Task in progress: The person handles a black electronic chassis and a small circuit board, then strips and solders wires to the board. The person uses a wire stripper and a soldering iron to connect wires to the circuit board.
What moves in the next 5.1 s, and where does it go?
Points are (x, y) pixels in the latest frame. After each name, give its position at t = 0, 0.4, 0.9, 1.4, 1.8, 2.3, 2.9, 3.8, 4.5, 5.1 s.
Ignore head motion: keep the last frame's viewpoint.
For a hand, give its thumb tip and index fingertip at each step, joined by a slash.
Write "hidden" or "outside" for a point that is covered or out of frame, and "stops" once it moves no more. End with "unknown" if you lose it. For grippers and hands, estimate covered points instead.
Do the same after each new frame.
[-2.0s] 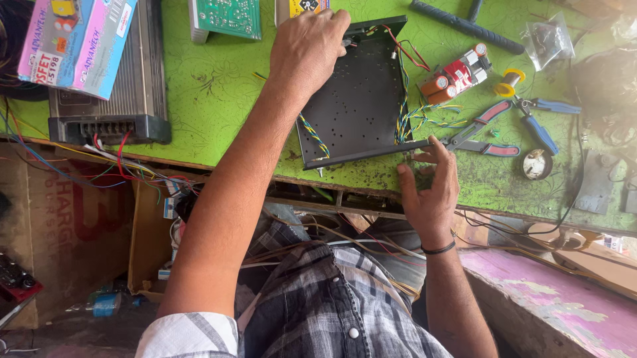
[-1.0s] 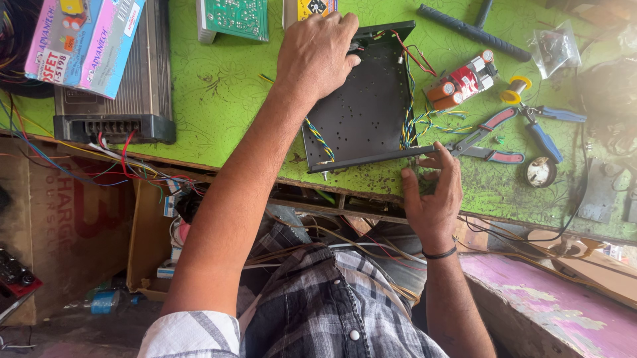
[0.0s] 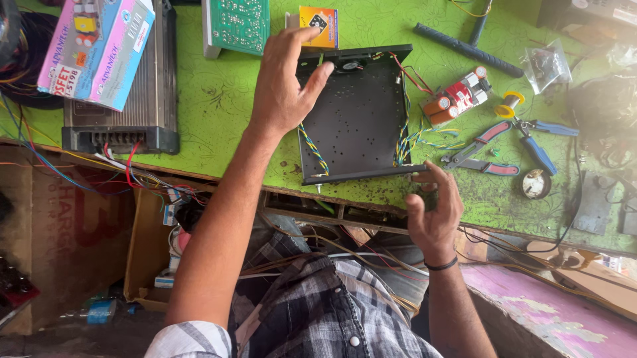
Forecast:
black metal audio player chassis: (353, 117) (355, 118) (363, 105) (367, 99) (366, 99) (365, 99) (365, 101) (357, 100) (362, 107) (360, 110)
left hand: (333, 62)/(317, 27) (351, 76)/(335, 38) (346, 74)/(333, 33) (349, 61)/(329, 35) (347, 48)/(325, 32) (346, 49)/(324, 32) (347, 65)/(325, 36) (336, 69)/(318, 36) (316, 60)/(320, 38) (325, 67)/(320, 44)
right hand: (404, 188)/(427, 162) (390, 77)/(406, 41) (367, 69)/(383, 36) (366, 61)/(385, 38) (366, 59)/(386, 38) (366, 58)/(384, 36) (364, 57)/(384, 38) (361, 58)/(381, 39) (363, 62)/(383, 42) (365, 64)/(381, 41)

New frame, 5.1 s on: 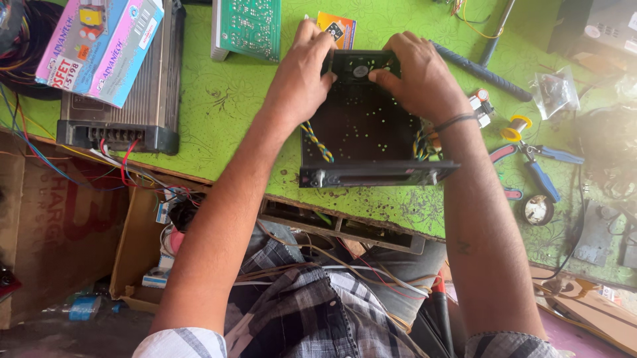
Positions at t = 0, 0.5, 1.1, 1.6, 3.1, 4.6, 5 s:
black metal audio player chassis: (365, 122) (358, 130) (360, 129) (350, 96) stops
left hand: (332, 76)/(329, 54) (329, 89)/(333, 47) (337, 107)/(325, 91) (334, 168)/(320, 134) unknown
right hand: (373, 77)/(390, 55) (374, 81)/(389, 60) (374, 81)/(389, 60) (359, 50)/(374, 25) (428, 186)/(430, 182) (385, 172)/(390, 164) (388, 171)/(393, 163)

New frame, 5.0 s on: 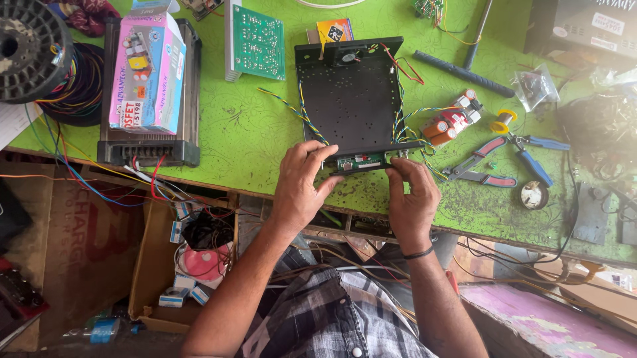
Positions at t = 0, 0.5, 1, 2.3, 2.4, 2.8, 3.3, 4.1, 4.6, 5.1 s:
narrow black MP3 module with green circuit board: (361, 164) (358, 162) (360, 162) (362, 152) (362, 149) (368, 128) (368, 129) (372, 133) stops
left hand: (341, 181)/(335, 146) (340, 176)/(330, 145) (338, 170)/(328, 147) (338, 160)/(326, 143) (337, 155)/(323, 134) (334, 128)/(313, 93) (336, 135)/(318, 102) (324, 148)/(320, 105) (336, 145)/(322, 110) (333, 142)/(323, 111)
right hand: (390, 170)/(395, 163) (390, 168)/(394, 161) (389, 168)/(421, 147) (388, 150)/(423, 131) (390, 146)/(426, 126) (403, 134)/(446, 100) (401, 137)/(445, 99) (407, 132)/(446, 104) stops

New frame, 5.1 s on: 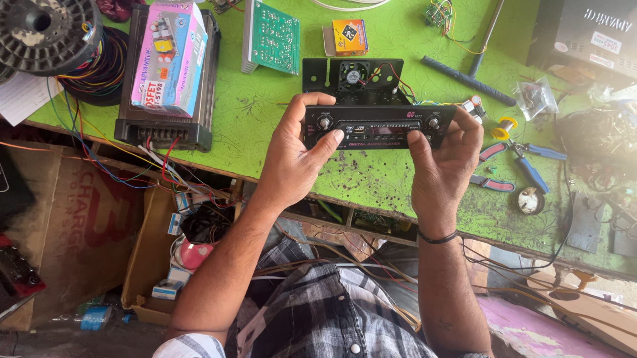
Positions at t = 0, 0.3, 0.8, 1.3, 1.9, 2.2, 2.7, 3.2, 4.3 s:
black metal audio player chassis: (366, 105) (367, 106) (366, 106) (367, 106) (366, 105) (357, 106) (363, 89) stops
narrow black MP3 module with green circuit board: (377, 131) (378, 135) (377, 136) (378, 137) (384, 152) (381, 160) (414, 165) stops
left hand: (342, 135)/(334, 104) (342, 136)/(335, 106) (341, 138)/(333, 108) (341, 141)/(336, 111) (362, 161)/(358, 142) (354, 168)/(357, 146) (323, 150)/(309, 122) (199, 167)/(203, 173) (167, 144)/(179, 145)
right hand: (410, 133)/(450, 109) (410, 136)/(450, 111) (409, 137)/(449, 112) (410, 137)/(452, 112) (405, 153)/(413, 145) (399, 165)/(401, 157) (432, 173)/(438, 161) (467, 180)/(472, 169) (295, 297)/(294, 293)

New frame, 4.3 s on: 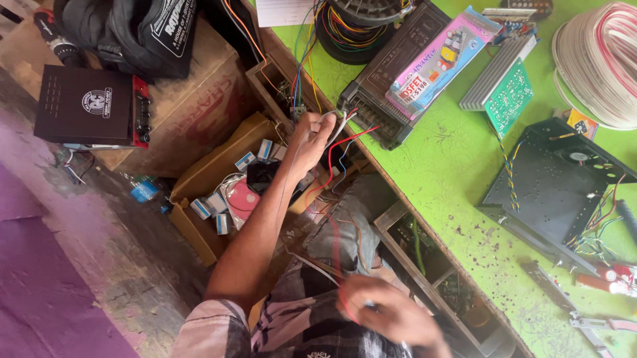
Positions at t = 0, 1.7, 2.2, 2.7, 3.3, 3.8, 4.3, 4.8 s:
thin red and black wire pair: (334, 239) (454, 349) (407, 310) (352, 352) (389, 330) (411, 331) (395, 326) (409, 341)
left hand: (335, 112)/(334, 117) (340, 229)/(345, 181) (438, 228)/(445, 243) (411, 315)/(407, 303) (458, 262)/(470, 274) (463, 289)/(476, 289) (455, 272)/(463, 271) (452, 305)/(457, 306)
right hand: (356, 316)/(356, 311) outside outside (445, 292)/(433, 278) (429, 321)/(407, 324) (475, 302)/(478, 280) (433, 303)/(434, 295) (476, 311)/(488, 306)

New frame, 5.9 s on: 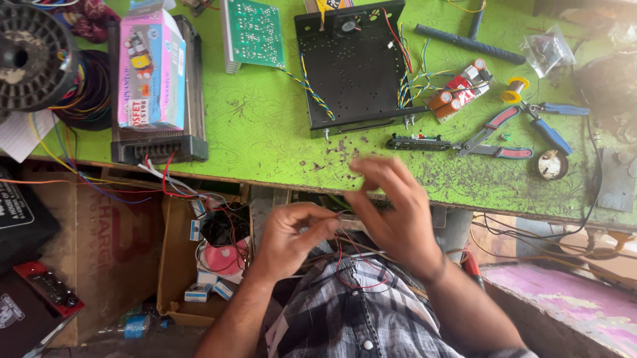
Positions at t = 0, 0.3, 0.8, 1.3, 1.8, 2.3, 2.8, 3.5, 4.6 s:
black metal audio player chassis: (355, 70) (352, 69) (350, 110) stops
thin red and black wire pair: (353, 268) (339, 262) (347, 270) (354, 113) (351, 119) (353, 117) (369, 94) (369, 95) (378, 249)
left hand: (336, 225)/(340, 223) (312, 225)/(314, 220) (348, 237)/(350, 232) (339, 7)/(339, 9) (363, 50)/(357, 43) (362, 34)/(355, 29) (342, 6)/(343, 14) (349, 22)/(348, 25) (373, 262)/(369, 245)
right hand: (347, 191)/(352, 160) (313, 142)/(326, 119) (359, 190)/(366, 168) (422, 150)/(419, 135) (395, 139)/(397, 130) (399, 150)/(395, 138) (412, 162)/(409, 156) (406, 148)/(407, 145) (387, 260)/(391, 248)

